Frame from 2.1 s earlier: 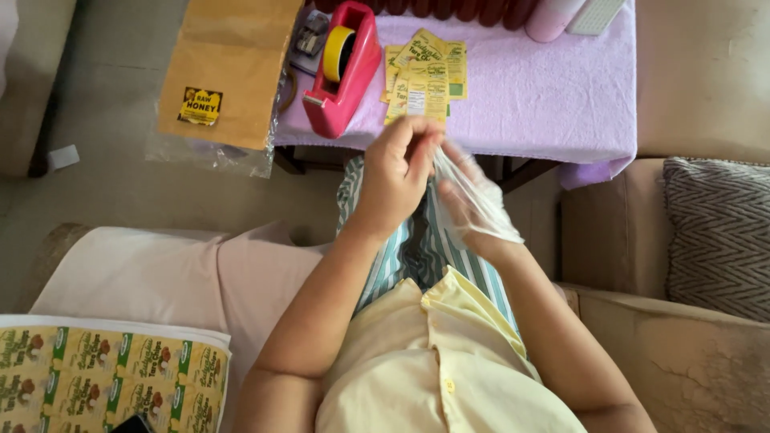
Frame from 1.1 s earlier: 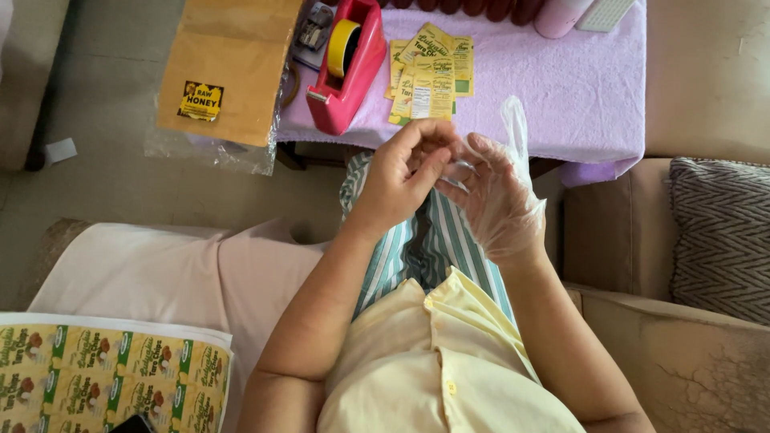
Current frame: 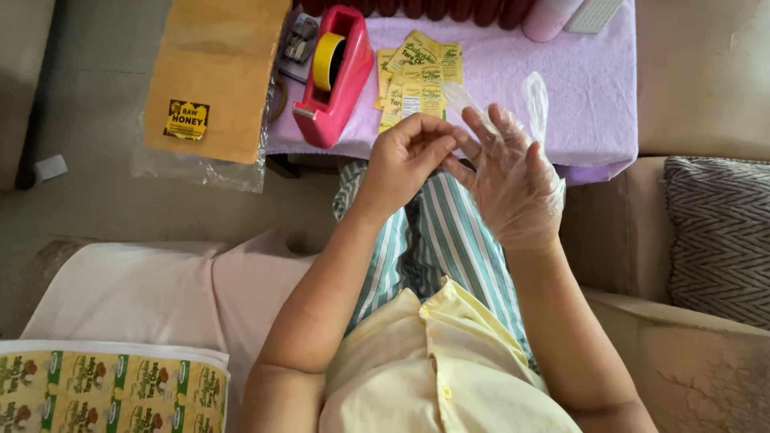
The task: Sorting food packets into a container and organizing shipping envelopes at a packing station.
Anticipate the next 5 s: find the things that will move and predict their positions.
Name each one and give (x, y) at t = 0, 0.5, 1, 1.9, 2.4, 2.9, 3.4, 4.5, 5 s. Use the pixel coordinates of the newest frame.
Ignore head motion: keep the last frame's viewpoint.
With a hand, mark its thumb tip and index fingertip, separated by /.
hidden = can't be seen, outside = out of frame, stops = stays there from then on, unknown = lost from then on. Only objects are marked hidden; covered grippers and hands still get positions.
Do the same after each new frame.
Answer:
clear plastic glove: (513, 178) (517, 183) (501, 191) (512, 162) (472, 177) (406, 174) (477, 182) hidden (338, 26)
left hand: (454, 144)/(457, 138) (441, 124)/(439, 131) (466, 155)/(467, 121) (461, 171)/(455, 170) (445, 162)/(445, 116) (371, 126)/(385, 114) (469, 204)/(482, 169) (367, 31)/(359, 35) (281, 97)/(262, 87)
right hand: (535, 145)/(492, 111) (540, 157)/(486, 110) (517, 167)/(461, 132) (559, 157)/(509, 114) (464, 190)/(450, 156) (483, 225)/(486, 175) (478, 176)/(473, 143) unknown

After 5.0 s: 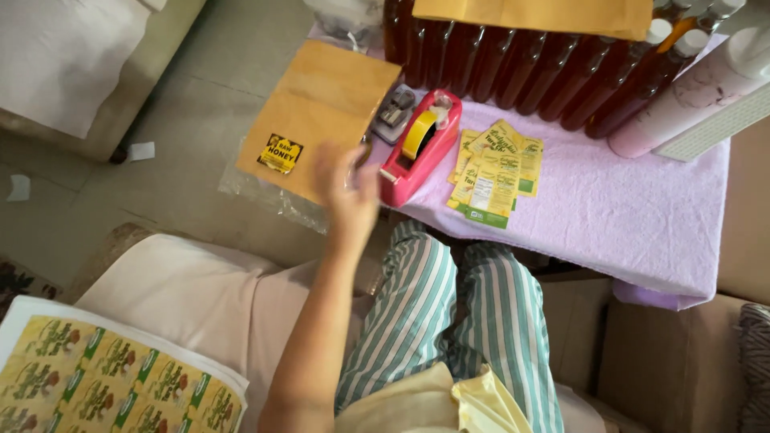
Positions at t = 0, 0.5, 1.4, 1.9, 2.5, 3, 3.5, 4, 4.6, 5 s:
brown envelope with raw honey label: (319, 120) (312, 120) (258, 123) (241, 7) outside outside stops
left hand: (375, 162)/(363, 150) (283, 162)/(288, 166) (243, 136)/(227, 127) outside outside (385, 84)/(351, 68) (393, 132)/(388, 94) (407, 133)/(395, 85) (404, 135)/(389, 79) (407, 132)/(389, 79)

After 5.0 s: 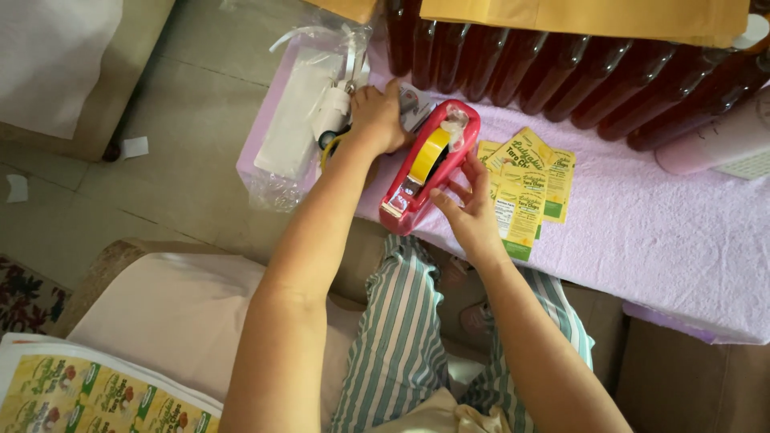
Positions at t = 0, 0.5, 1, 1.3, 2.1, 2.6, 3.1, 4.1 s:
small tin with stapler on top: (411, 108) (411, 101) (401, 97) (402, 93) (305, 102) (294, 110) stops
yellow-handled scissors: (332, 144) (332, 144) (332, 144) (332, 144) (332, 144) (332, 144) (366, 119) (386, 160)
left hand: (416, 140)/(394, 78) (413, 128)/(408, 70) (400, 119)/(416, 83) (397, 111)/(411, 82) (325, 116)/(303, 86) (364, 153)/(348, 135) (360, 128)/(359, 125) (412, 179)/(414, 158)
right hand: (434, 193)/(464, 153) (433, 192)/(464, 152) (432, 189)/(465, 152) (426, 191)/(466, 150) (425, 193)/(461, 156) (419, 192)/(467, 151) (416, 191)/(467, 149) (412, 190)/(467, 156)

